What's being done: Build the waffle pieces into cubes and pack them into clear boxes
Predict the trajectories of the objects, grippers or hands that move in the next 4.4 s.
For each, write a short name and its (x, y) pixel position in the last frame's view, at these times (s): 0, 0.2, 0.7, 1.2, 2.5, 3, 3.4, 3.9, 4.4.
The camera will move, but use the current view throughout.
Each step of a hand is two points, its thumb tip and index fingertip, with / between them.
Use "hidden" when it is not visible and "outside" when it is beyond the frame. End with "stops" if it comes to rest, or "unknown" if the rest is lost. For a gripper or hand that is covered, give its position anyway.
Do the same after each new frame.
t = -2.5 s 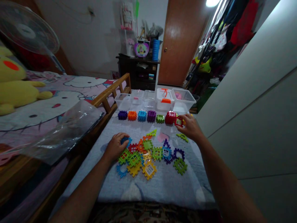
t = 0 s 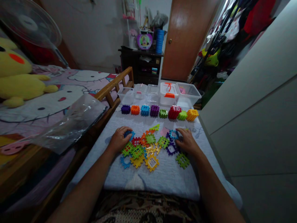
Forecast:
blue waffle piece with white window: (173, 134) (173, 134) (166, 133) (166, 134) (137, 130) (138, 130) (144, 109) stops
light blue waffle piece: (129, 134) (129, 135) (128, 136) (138, 125) (136, 133) (137, 133) (144, 111) hidden hidden
left hand: (131, 134)/(132, 132) (129, 133)/(131, 130) (127, 136)/(126, 133) (133, 128)/(136, 127) (134, 137)/(138, 127) (134, 136)/(139, 128) (141, 114)/(144, 107) (143, 111)/(147, 105) (143, 111)/(148, 100)
right hand: (176, 140)/(174, 130) (175, 139)/(173, 131) (168, 137)/(165, 130) (167, 138)/(164, 131) (171, 132)/(170, 128) stops

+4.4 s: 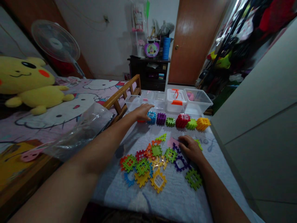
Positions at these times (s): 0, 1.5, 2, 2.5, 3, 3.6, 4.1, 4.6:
green lattice waffle piece: (170, 155) (179, 144) (173, 153) stops
green lattice waffle piece: (143, 167) (150, 153) (150, 152) (150, 145) (150, 145) (150, 144) (151, 144) (167, 147)
solid yellow waffle piece: (142, 178) hidden (151, 157) (151, 162) stops
left hand: (149, 120)/(154, 108) (150, 160)/(150, 147) (148, 151)/(148, 150) (147, 138)/(149, 139) (146, 151)/(150, 141) (154, 149)/(158, 140) (146, 150)/(151, 141) (164, 152)/(166, 140)
right hand: (180, 144)/(178, 140) (176, 147)/(175, 142) (180, 145)/(179, 144) (179, 146)/(178, 145) (179, 159)/(174, 145) (176, 158)/(172, 144) (176, 156)/(172, 144) (181, 147)/(178, 139)

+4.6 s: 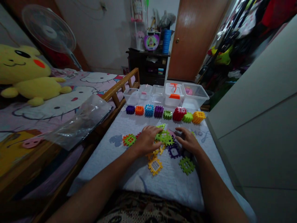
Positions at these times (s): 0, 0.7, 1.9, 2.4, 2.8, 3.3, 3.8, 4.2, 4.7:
green lattice waffle piece: (168, 141) (169, 141) (166, 141) (167, 112) (167, 112) (167, 113) hidden hidden hidden
green lattice waffle piece: (162, 136) (168, 139) (166, 139) (168, 110) (167, 110) stops
solid green waffle piece: (157, 135) (157, 135) (157, 135) (157, 135) (157, 135) (157, 135) (157, 135) (157, 135) (165, 135)
left hand: (160, 142)/(162, 131) (155, 140)/(157, 130) (135, 126)/(136, 124) stops
right hand: (176, 137)/(174, 130) (169, 145)/(167, 134) (168, 147)/(165, 137) (168, 116)/(168, 108) (167, 116)/(167, 110) (167, 115)/(167, 108) (162, 139)/(159, 132) (161, 139)/(157, 136) (171, 132)/(167, 130)

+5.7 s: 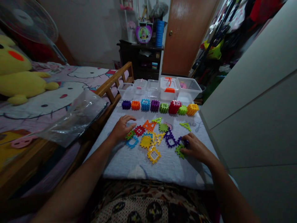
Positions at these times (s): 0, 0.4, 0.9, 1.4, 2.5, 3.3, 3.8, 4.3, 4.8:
solid green waffle piece: (163, 128) (163, 128) (163, 128) (160, 124) (164, 129) (164, 129) (163, 104) (163, 104) hidden
green lattice waffle piece: (181, 151) (176, 141) (176, 140) (162, 123) (166, 128) (165, 128) (164, 103) stops
yellow waffle piece with white window: (154, 155) (155, 155) (155, 135) (154, 133) stops
left hand: (136, 125)/(136, 122) (154, 165)/(158, 147) (153, 141)/(154, 130) (150, 138)/(151, 131) (132, 122)/(131, 122) (130, 120)/(130, 120) stops
right hand: (182, 149)/(181, 142) (176, 140)/(177, 137) (176, 145)/(173, 135) (162, 128)/(159, 120) (167, 134)/(165, 125) (166, 134)/(164, 125) (164, 108)/(165, 101) (164, 109)/(164, 104) (169, 114)/(168, 108)

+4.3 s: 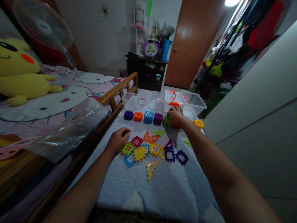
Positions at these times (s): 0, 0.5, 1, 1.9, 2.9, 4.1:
dark purple round-hole waffle piece: (182, 157) (182, 157) (182, 157) (182, 156) (184, 151) (173, 151)
right hand: (168, 123)/(168, 117) (173, 130)/(172, 124) (173, 161)/(170, 151) (180, 161)/(181, 149) (182, 154)/(182, 145) (172, 156)/(172, 145)

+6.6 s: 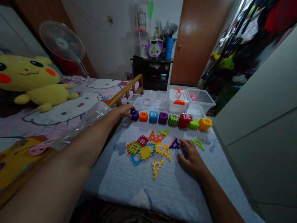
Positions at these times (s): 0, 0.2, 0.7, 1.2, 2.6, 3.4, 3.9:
yellow waffle piece with white window: (161, 149) (161, 149) (161, 149) (161, 149) (174, 145) (176, 147) (182, 144)
solid yellow waffle piece: (145, 152) (145, 152) (145, 152) (145, 152) (155, 149) (156, 148) (175, 155)
left hand: (130, 116)/(135, 111) (130, 116)/(135, 112) (130, 117)/(136, 111) (140, 133)/(143, 126) (153, 147)/(155, 150) (156, 154)/(157, 141) (174, 163)/(175, 146)
right hand: (180, 154)/(178, 141) (180, 154)/(178, 141) (180, 153)/(178, 142) (180, 153)/(177, 144) (179, 146)/(176, 143) (179, 153)/(176, 141) (184, 150)/(181, 140)

